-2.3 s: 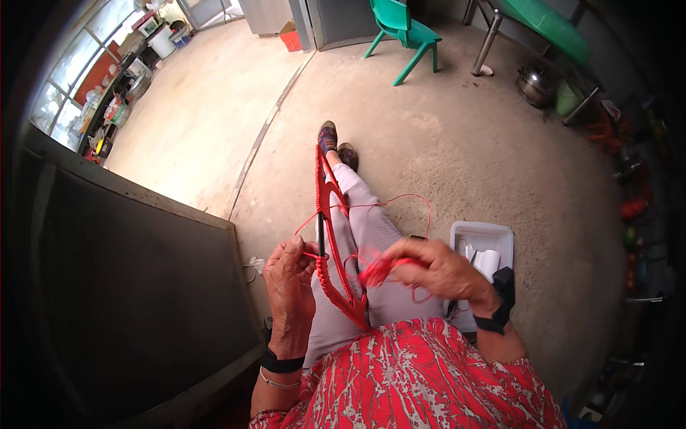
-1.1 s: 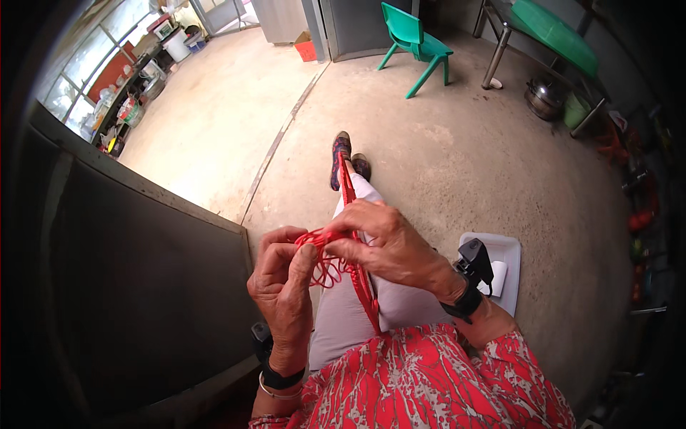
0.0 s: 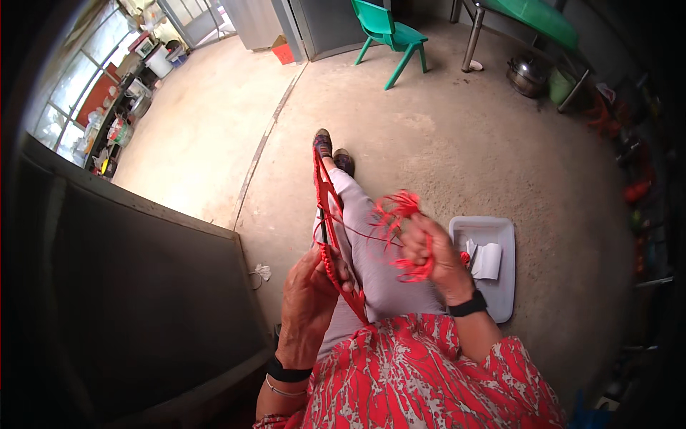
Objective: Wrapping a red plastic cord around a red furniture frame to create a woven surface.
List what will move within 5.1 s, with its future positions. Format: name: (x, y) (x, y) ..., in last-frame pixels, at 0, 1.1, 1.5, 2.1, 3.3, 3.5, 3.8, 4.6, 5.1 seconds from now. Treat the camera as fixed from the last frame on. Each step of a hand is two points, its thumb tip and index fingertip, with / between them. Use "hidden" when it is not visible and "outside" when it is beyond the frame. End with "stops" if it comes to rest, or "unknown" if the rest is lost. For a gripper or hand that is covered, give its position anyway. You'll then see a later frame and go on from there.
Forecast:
red cord-wrapped hanger frame: (326, 223) (321, 219) (314, 219) (310, 214) (337, 221) (334, 219) (343, 212) (354, 202) (354, 202)
bundle of red plastic cord: (409, 231) (516, 230) (374, 219) (378, 239) (551, 254) (509, 230) (410, 213) (411, 196) (405, 189)
left hand: (315, 249)/(335, 253) (307, 247)/(329, 251) (300, 251)/(321, 254) (294, 250)/(318, 255) (331, 236)/(349, 243) (332, 236)/(350, 243) (348, 235)/(367, 243) (366, 236)/(385, 242) (369, 238)/(386, 247)
right hand: (423, 216)/(428, 236) (528, 215)/(519, 229) (370, 209)/(359, 212) (370, 251)/(361, 252) (552, 237)/(548, 238) (510, 225)/(504, 224) (414, 210)/(400, 218) (409, 205)/(410, 231) (396, 207)/(412, 236)

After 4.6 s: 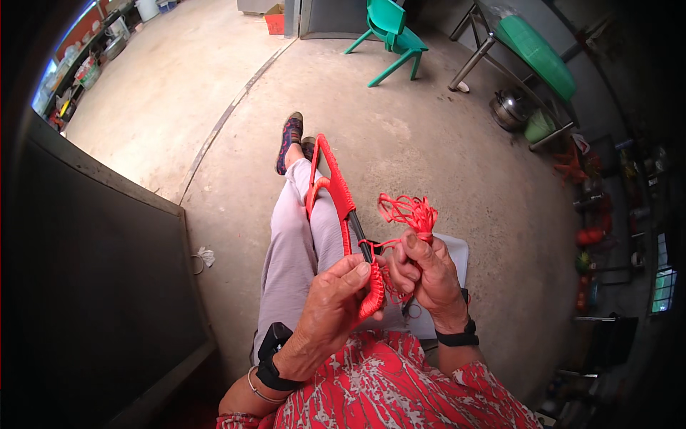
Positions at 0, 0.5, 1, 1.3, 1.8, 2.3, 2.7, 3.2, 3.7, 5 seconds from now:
red cord-wrapped hanger frame: (350, 218) (349, 217) (347, 218) (347, 219) (333, 227) (299, 230) (304, 247) (304, 247) (304, 247) (320, 245)
bundle of red plastic cord: (418, 225) (432, 225) (428, 260) (422, 261) (433, 228) (361, 166) (308, 195) (286, 216) (308, 224) (307, 214)
left hand: (363, 260)/(379, 268) (364, 263)/(379, 274) (350, 251)/(368, 268) (348, 249)/(362, 263) (333, 271)/(347, 282) (299, 264)/(308, 257) (272, 241)/(260, 208) (258, 222)/(261, 214) (282, 237)/(285, 235) (313, 261)/(314, 261)
right hand: (415, 234)/(408, 260) (421, 244)/(428, 276) (417, 295)/(415, 298) (410, 290)/(417, 312) (430, 239)/(437, 271) (371, 188)/(369, 168) (324, 212)/(319, 195) (324, 213)/(332, 188) (360, 278)/(362, 269) (329, 266)/(323, 246)

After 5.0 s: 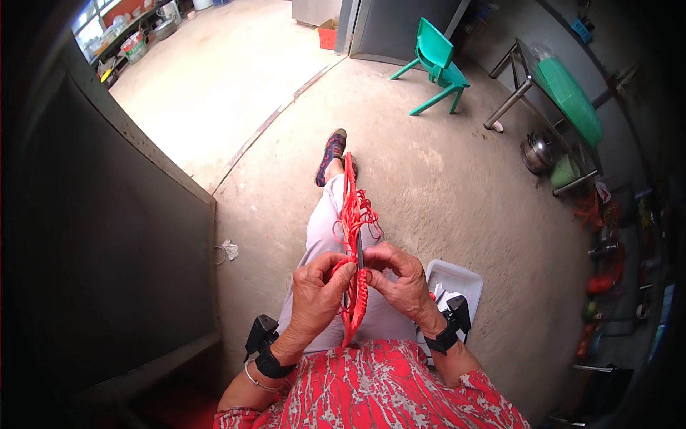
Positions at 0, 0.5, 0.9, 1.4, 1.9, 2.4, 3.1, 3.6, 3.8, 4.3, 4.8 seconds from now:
red cord-wrapped hanger frame: (359, 252) (364, 248) (359, 247) (357, 240) (357, 240) (361, 240) (367, 237) (403, 265) (401, 259) (379, 268) (370, 273)
bundle of red plastic cord: (353, 223) (358, 230) (358, 233) (304, 214) (328, 205) (337, 230) (609, 281) (464, 297) (451, 274) (437, 284) (396, 303)
left hand: (352, 265)/(351, 265) (371, 272)/(375, 266) (366, 271)/(370, 267) (286, 231)/(290, 231) (311, 224)/(312, 223) (357, 266)/(362, 263) (370, 275)/(386, 276) (405, 332)/(413, 329) (405, 327)/(411, 320) (382, 336)/(388, 330) (367, 342)/(376, 335)
right hand: (365, 271)/(362, 253) (378, 271)/(373, 254) (374, 267)/(372, 249) (401, 234)/(400, 217) (385, 241)/(385, 234) (371, 272)/(362, 254) (633, 259)/(626, 261) (471, 301)/(456, 294) (447, 280)/(423, 271) (432, 288)/(417, 291) (387, 305)/(386, 305)

